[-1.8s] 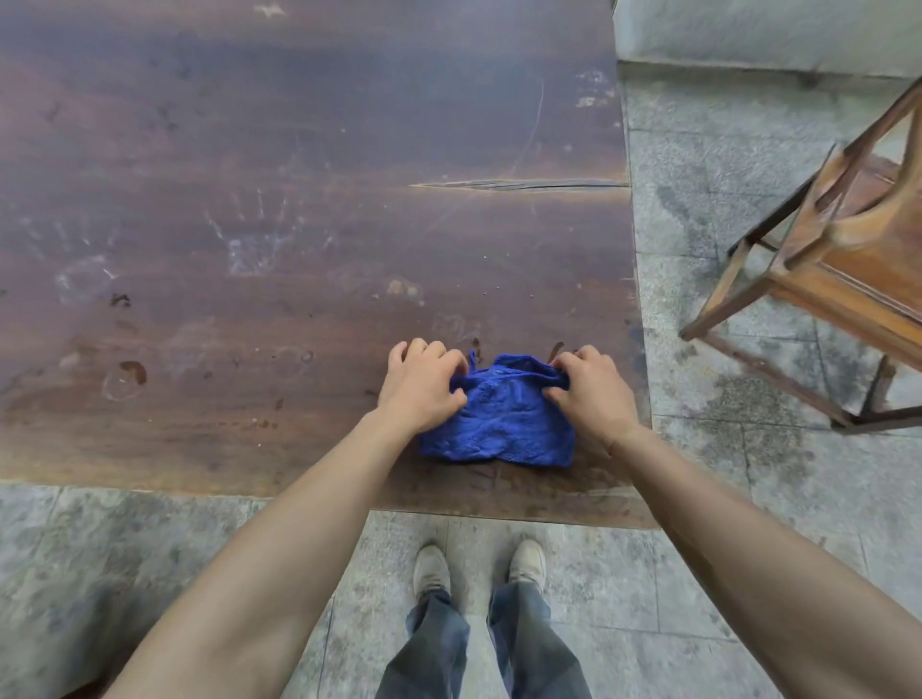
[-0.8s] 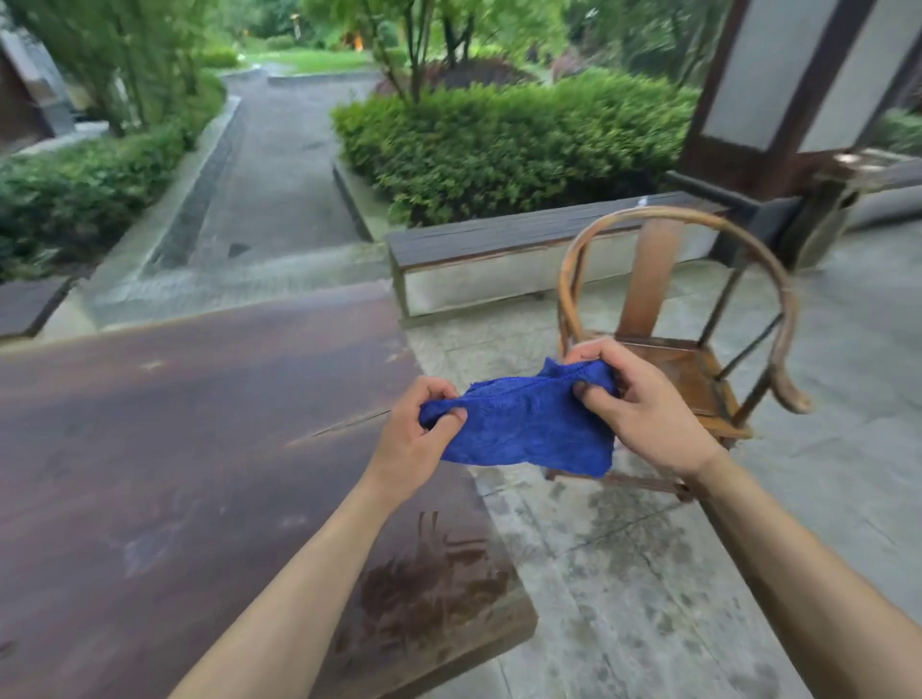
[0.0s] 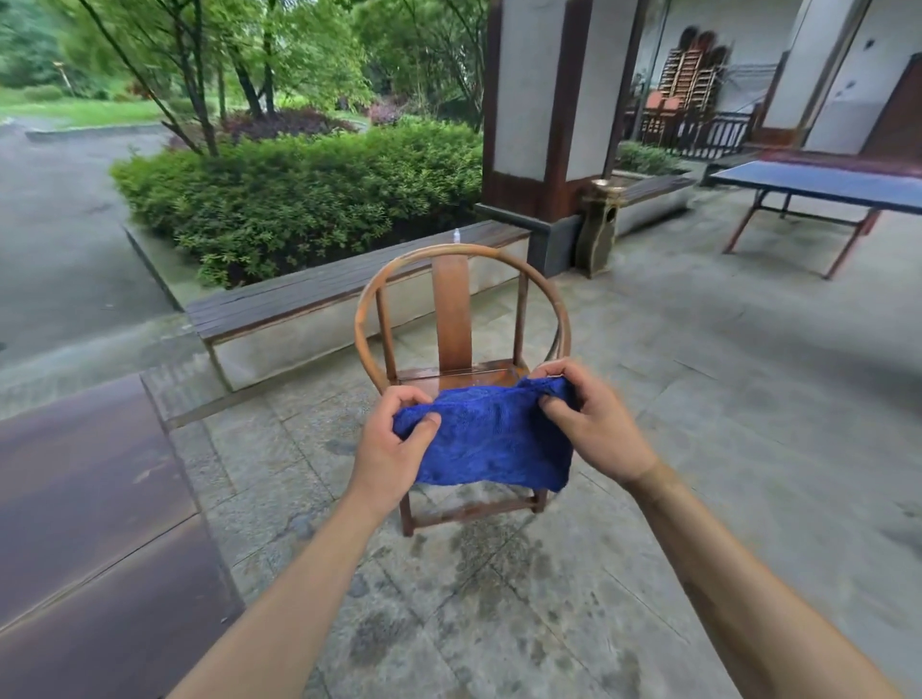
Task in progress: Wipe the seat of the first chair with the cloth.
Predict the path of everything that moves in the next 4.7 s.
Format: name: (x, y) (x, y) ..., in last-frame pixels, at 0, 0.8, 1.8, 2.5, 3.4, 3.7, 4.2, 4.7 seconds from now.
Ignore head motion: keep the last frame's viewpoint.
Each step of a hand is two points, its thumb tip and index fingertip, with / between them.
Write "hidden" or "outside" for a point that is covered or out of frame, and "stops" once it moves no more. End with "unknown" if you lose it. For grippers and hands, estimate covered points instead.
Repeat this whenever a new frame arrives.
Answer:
blue cloth: (487, 437) (459, 313) (450, 358) (445, 431) (417, 376) (430, 415) (443, 447) (462, 382)
left hand: (436, 414)/(433, 405) (431, 307)/(429, 299) (427, 363)/(427, 355) (429, 431)/(422, 424) (435, 382)/(434, 373) (452, 419)/(448, 407) (468, 445)/(462, 431) (480, 387)/(478, 377)
right hand: (544, 401)/(529, 381) (489, 292)/(483, 284) (464, 349)/(459, 344) (458, 420)/(457, 414) (485, 409)/(493, 400) (484, 408)/(492, 401) (501, 402)/(506, 397) (501, 403)/(506, 393)

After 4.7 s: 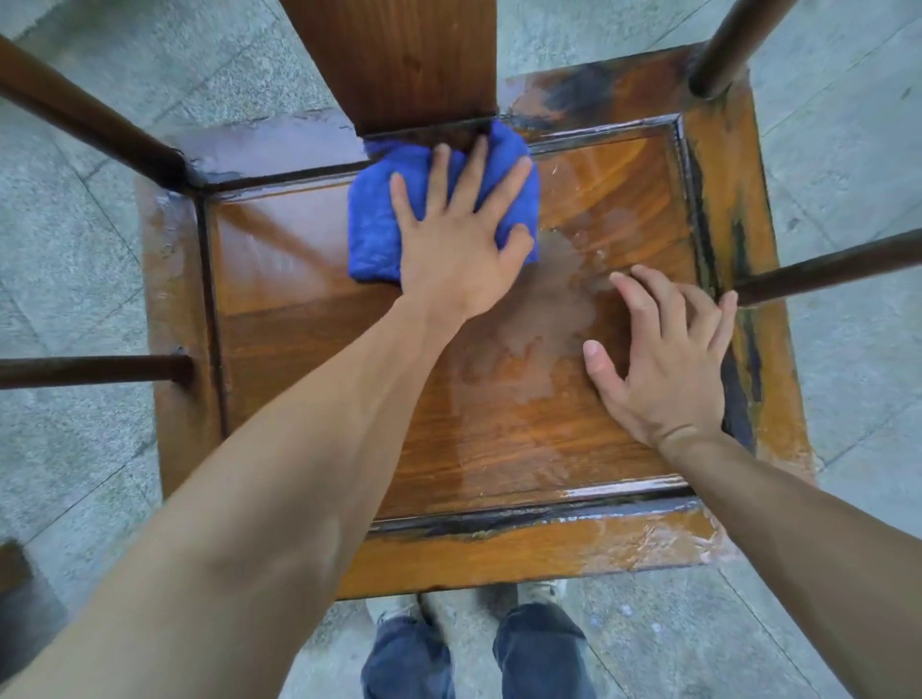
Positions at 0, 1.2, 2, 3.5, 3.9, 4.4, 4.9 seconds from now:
blue cloth: (441, 206) (530, 175) (341, 501) (525, 484) (252, 528) (488, 450) (465, 520)
left hand: (516, 229)/(515, 166) (610, 213)/(620, 147) (435, 529)/(428, 460) (551, 575)/(589, 511) (332, 484)/(281, 444) (602, 515)/(571, 407) (422, 488)/(419, 443)
right hand: (593, 336)/(623, 278) (603, 328)/(637, 270) (611, 326)/(645, 268) (547, 341)/(578, 267) (537, 350)/(574, 277) (571, 417)/(575, 349) (514, 499)/(517, 445)

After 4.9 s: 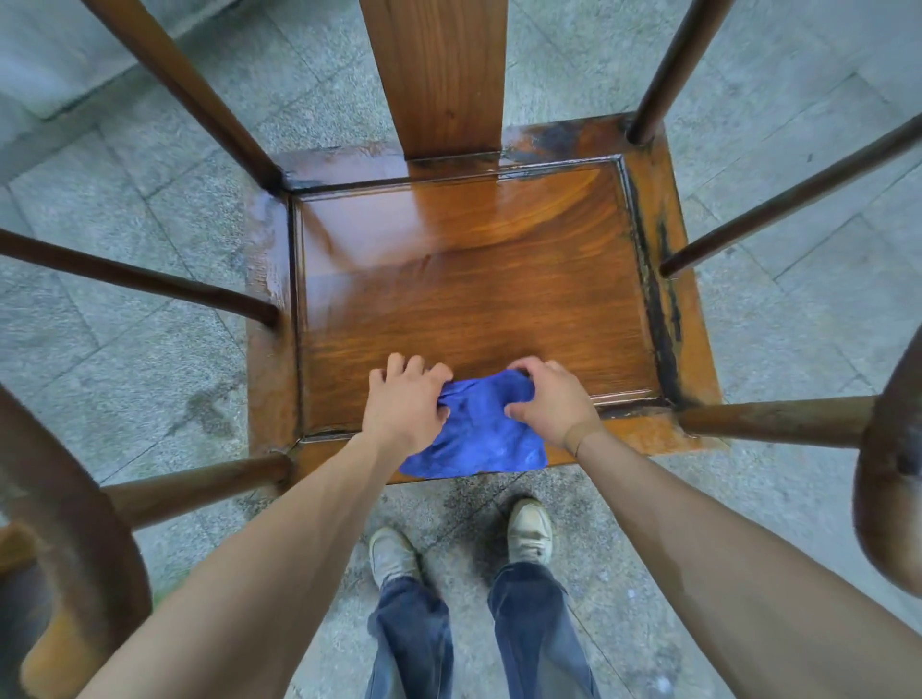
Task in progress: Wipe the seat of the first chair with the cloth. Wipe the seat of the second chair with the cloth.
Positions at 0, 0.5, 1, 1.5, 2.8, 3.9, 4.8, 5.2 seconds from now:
blue cloth: (474, 427) (475, 326) hidden hidden hidden hidden hidden hidden
left hand: (444, 401)/(441, 373) (395, 338)/(411, 312) unknown
right hand: (510, 408)/(512, 374) (555, 341)/(530, 295) unknown

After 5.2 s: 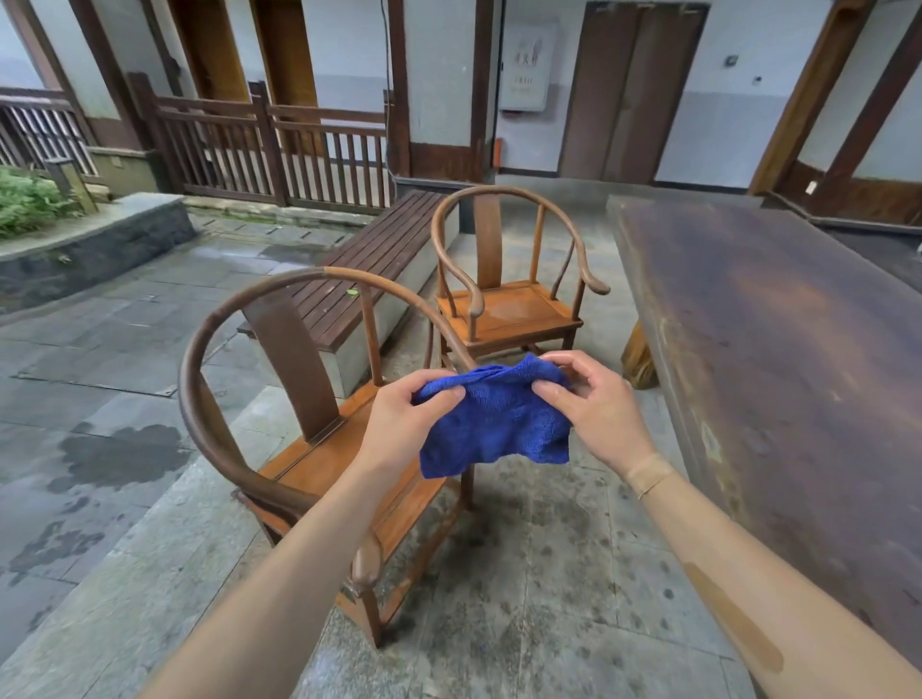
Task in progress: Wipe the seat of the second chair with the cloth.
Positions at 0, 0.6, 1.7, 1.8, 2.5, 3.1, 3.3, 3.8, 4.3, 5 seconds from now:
blue cloth: (494, 415) (460, 308) (388, 439) (398, 466) (383, 499) (356, 505) (311, 484) (290, 464) (386, 527) (344, 436)
left hand: (459, 386)/(462, 380) (429, 301)/(434, 293) (367, 448)/(367, 440) (381, 478)/(380, 470) (373, 502)/(354, 501) (377, 488)/(355, 482) (330, 469)/(312, 465) (309, 454)/(296, 446) (407, 516)/(389, 511) (361, 429)/(355, 419)
right hand: (533, 383)/(532, 362) (476, 284)/(473, 270) (388, 422)/(381, 413) (400, 450)/(393, 442) (387, 479)/(379, 472) (387, 426)/(382, 421) (388, 427)/(383, 421) (387, 427)/(382, 422) (394, 423)/(386, 416) (396, 422)/(389, 413)

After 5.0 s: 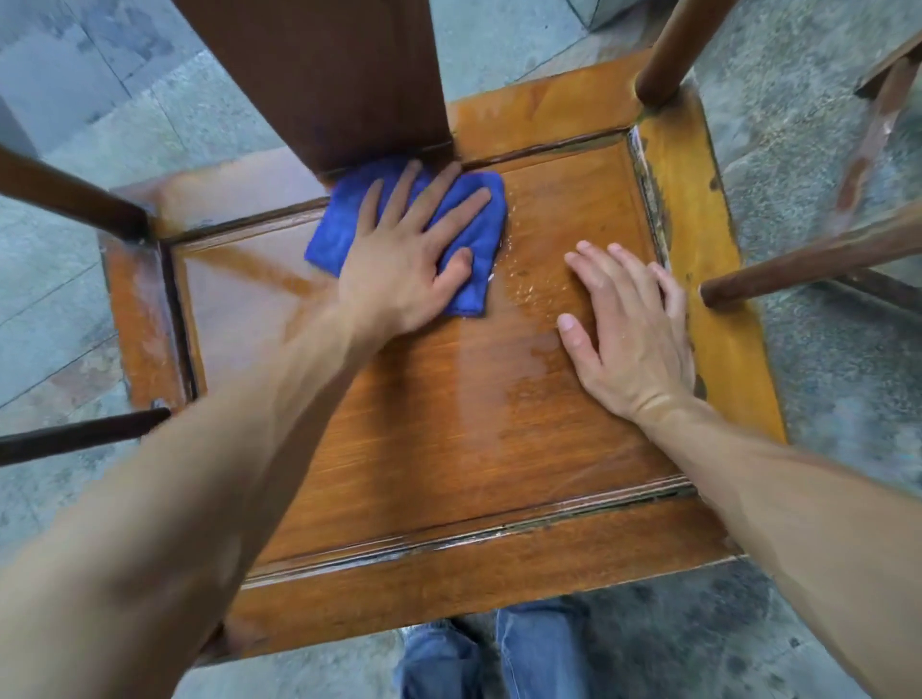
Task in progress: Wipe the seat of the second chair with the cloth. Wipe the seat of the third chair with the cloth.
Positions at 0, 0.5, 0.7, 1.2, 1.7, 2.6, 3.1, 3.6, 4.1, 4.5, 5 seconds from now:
blue cloth: (409, 235) (446, 345) (340, 440) (445, 487) (537, 118) (415, 516) (425, 541) (622, 493) (414, 592) (411, 599) outside
left hand: (468, 248)/(480, 193) (508, 384)/(521, 318) (412, 456)/(397, 389) (541, 493)/(499, 418) (604, 149)/(608, 79) (461, 584)/(480, 512) (510, 501)/(441, 455) (627, 570)/(677, 526) (413, 623)/(427, 540) (361, 602)/(355, 549) outside
right hand: (573, 310)/(582, 251) (582, 303)/(599, 242) (592, 307)/(597, 250) (594, 319)/(596, 261) (584, 324)/(605, 247) (559, 328)/(551, 270) (580, 264)/(568, 270) (573, 350)/(554, 315) (451, 562)/(457, 516) (470, 576)/(454, 544) outside

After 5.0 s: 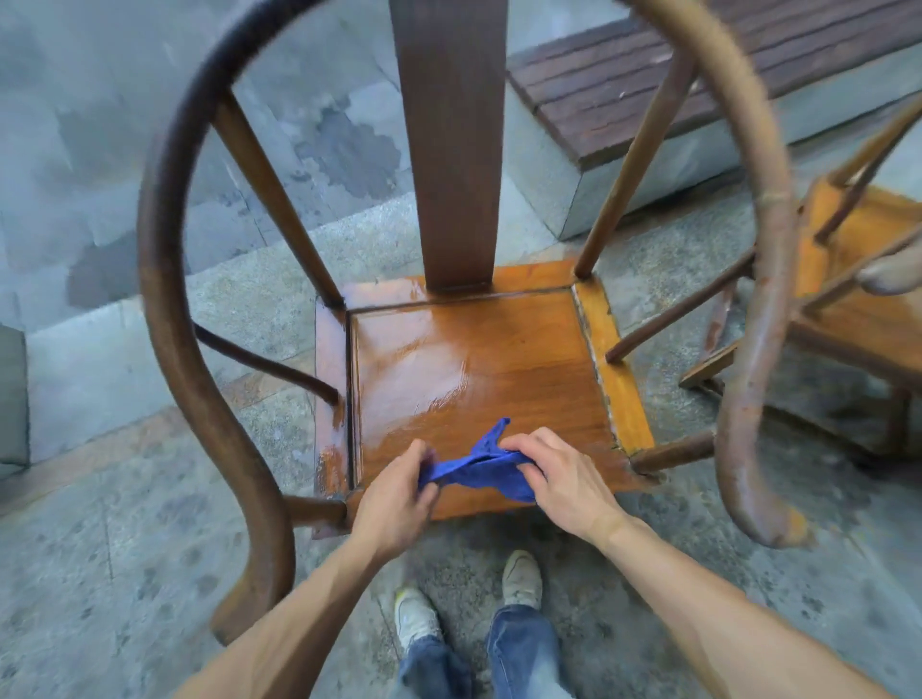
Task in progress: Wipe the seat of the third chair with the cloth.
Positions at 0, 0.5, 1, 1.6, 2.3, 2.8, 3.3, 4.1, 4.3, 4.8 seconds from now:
blue cloth: (483, 468) (824, 290) hidden hidden outside outside outside outside (904, 322) (886, 325)
left hand: (435, 482)/(432, 468) (666, 294)/(760, 174) unknown
right hand: (525, 461)/(500, 445) outside/(901, 205) unknown

